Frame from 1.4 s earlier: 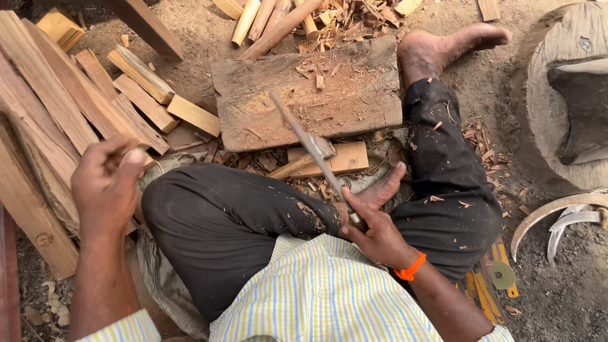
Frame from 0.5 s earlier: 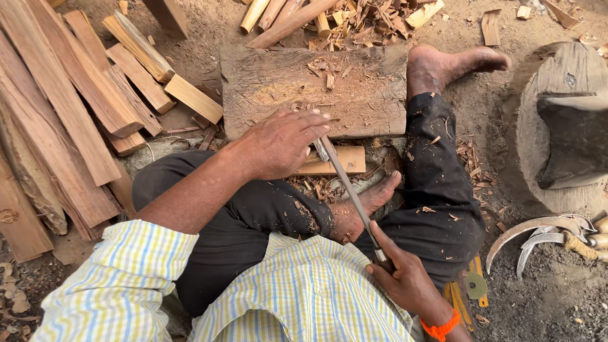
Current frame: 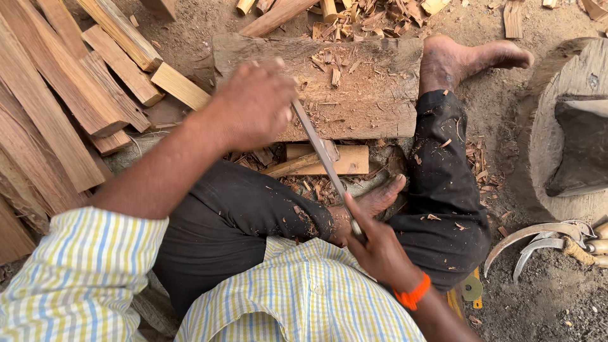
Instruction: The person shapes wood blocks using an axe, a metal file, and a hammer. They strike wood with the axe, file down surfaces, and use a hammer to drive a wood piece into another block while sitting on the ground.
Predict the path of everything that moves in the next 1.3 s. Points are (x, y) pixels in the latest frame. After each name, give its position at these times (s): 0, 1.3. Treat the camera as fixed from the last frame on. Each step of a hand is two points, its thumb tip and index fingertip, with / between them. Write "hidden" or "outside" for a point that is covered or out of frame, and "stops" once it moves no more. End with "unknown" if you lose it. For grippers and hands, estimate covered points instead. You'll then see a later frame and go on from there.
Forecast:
long flat metal file with wooden handle: (326, 161) (388, 153)
left hand: (285, 113)/(293, 91) (139, 196)/(152, 188)
right hand: (348, 241)/(349, 194) (356, 210)/(393, 184)

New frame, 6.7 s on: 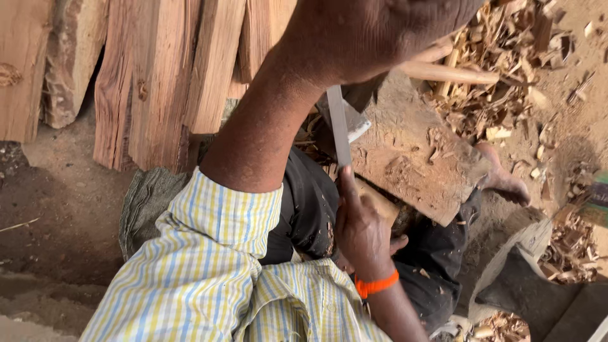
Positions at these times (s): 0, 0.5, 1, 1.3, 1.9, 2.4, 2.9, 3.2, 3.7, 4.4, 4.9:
long flat metal file with wooden handle: (340, 133) (343, 101) (347, 97) (344, 109) (345, 100) (344, 120) (350, 123) (349, 103) (346, 117) (345, 97) (342, 135)
axe with long wooden handle: (327, 110) (334, 107) (341, 103) (336, 94) (350, 98) (351, 96) (349, 95) (355, 91) (345, 89) (351, 87) (352, 94)
right hand: (342, 193)/(345, 157) (347, 160)/(353, 127) (355, 150)/(356, 118) (356, 173)/(357, 140) (355, 161)/(355, 127) (354, 185)/(355, 155) (362, 188)/(364, 152) (360, 166)/(361, 134) (362, 176)/(361, 143) (355, 159)/(355, 127) (351, 190)/(354, 155)

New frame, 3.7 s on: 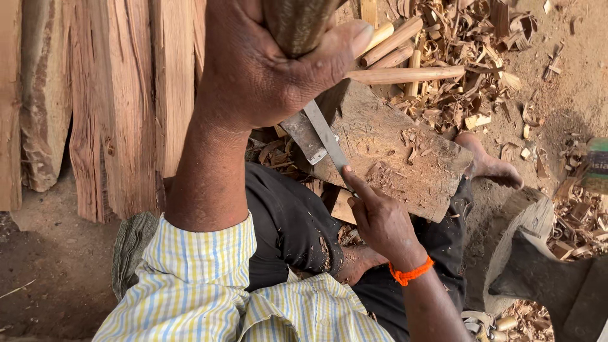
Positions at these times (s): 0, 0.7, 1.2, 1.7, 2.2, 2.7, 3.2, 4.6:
long flat metal file with wooden handle: (327, 138) (324, 118) (325, 156) (326, 162) (326, 126) (328, 114) (324, 121) (313, 150)
axe with long wooden handle: (301, 133) (307, 130) (310, 134) (310, 140) (312, 131) (313, 133) (311, 133) (317, 139)
left hand: (356, 37)/(320, 43) (354, 23)/(324, 41) (355, 43)/(335, 40) (343, 41)/(326, 47) (346, 50)/(321, 68) (344, 37)/(319, 55) (346, 37)/(306, 56) (351, 56)/(331, 52)
right hand: (351, 193)/(345, 161) (342, 176)/(338, 145) (340, 207)/(338, 174) (342, 212)/(337, 181) (347, 181)/(343, 154) (343, 164)/(340, 136) (344, 175)/(339, 147) (325, 205)/(321, 170)

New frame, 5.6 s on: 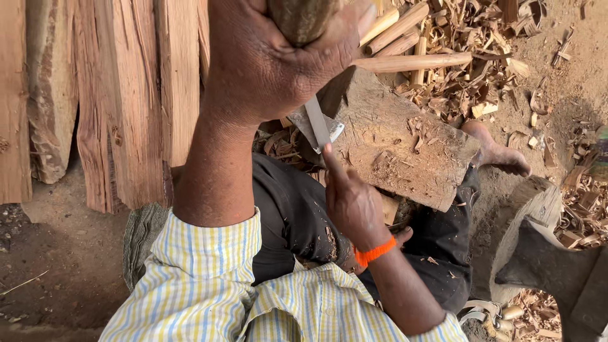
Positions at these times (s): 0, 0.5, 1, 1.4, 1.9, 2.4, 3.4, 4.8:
long flat metal file with wooden handle: (318, 123) (314, 147) (317, 138) (321, 147) (318, 103) (328, 101) (320, 145) (333, 99)
axe with long wooden handle: (304, 123) (317, 123) (320, 118) (321, 121) (306, 109) (315, 108) (332, 116) (326, 125)
left hand: (368, 24)/(333, 40) (357, 19)/(330, 24) (361, 28)/(343, 18) outside/(330, 2) (365, 3)/(324, 35) outside/(343, 3) outside/(338, 31) (361, 11)/(320, 35)
right hand: (331, 180)/(329, 148) (326, 200)/(324, 166) (332, 194)/(330, 159) (342, 201)/(333, 169) (339, 159)/(335, 128) (343, 155)/(340, 123) (335, 203)/(333, 169) (352, 154)/(348, 123)

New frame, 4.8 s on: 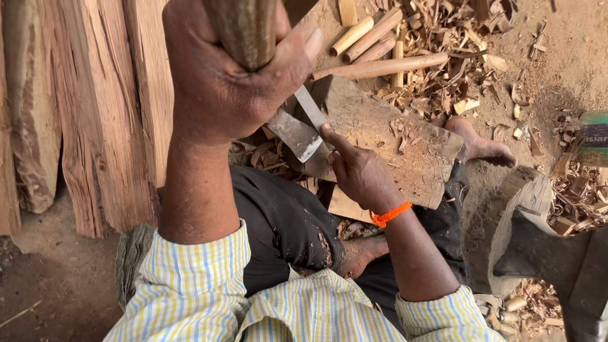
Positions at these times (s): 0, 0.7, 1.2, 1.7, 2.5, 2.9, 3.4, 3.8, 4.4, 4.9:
long flat metal file with wooden handle: (313, 111) (303, 160) (350, 217) (361, 252) (397, 250) (373, 234) (346, 232) (373, 232) stops
axe with long wooden handle: (294, 133) (287, 159) (316, 266) outside (350, 219) (351, 233) (363, 254) (350, 218) (365, 221) (355, 210)
left hand: (312, 35)/(279, 57) (314, 39)/(279, 56) (232, 69)/(204, 61) (354, 177)/(306, 178) (194, 33)/(178, 42) (143, 138)/(131, 160) (310, 207)/(309, 187) (310, 174)/(309, 166) (327, 180)/(325, 174) (317, 173)/(317, 168)
right hand: (336, 161)/(329, 132) (326, 229)/(322, 195) (340, 278)/(366, 252) (331, 280)/(350, 258) (368, 274)/(380, 249) (352, 259)/(365, 234) (331, 263)/(342, 231) (344, 265)/(360, 236) stops

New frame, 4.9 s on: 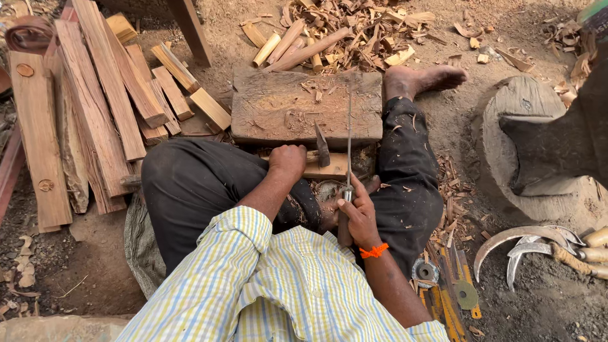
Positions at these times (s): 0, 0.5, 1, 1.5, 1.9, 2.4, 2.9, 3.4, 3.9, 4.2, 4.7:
long flat metal file with wooden handle: (349, 163) (339, 152) (333, 147) (329, 140) (323, 125) (329, 126) (327, 129) (326, 133) (328, 141) (325, 135) (324, 130)
axe with long wooden handle: (319, 155) (311, 136) stops
left hand: (298, 157)/(298, 155) (284, 135)/(286, 136) (294, 98)/(294, 100) (278, 93)/(289, 87) (277, 88)/(285, 80) (285, 86)/(286, 83) (284, 91)/(292, 77) (283, 93)/(291, 83) (283, 95)/(292, 82) (287, 104)/(290, 96) (280, 94)/(284, 90)
right hand: (340, 202)/(347, 174) (352, 185)/(352, 160) (350, 180)/(347, 160) (344, 169)/(340, 148) (338, 154)/(335, 134) (340, 153)/(338, 132) (338, 158)/(335, 137) (339, 165)/(336, 141) (340, 174)/(338, 151) (337, 168)/(336, 146) (336, 162)/(336, 140)

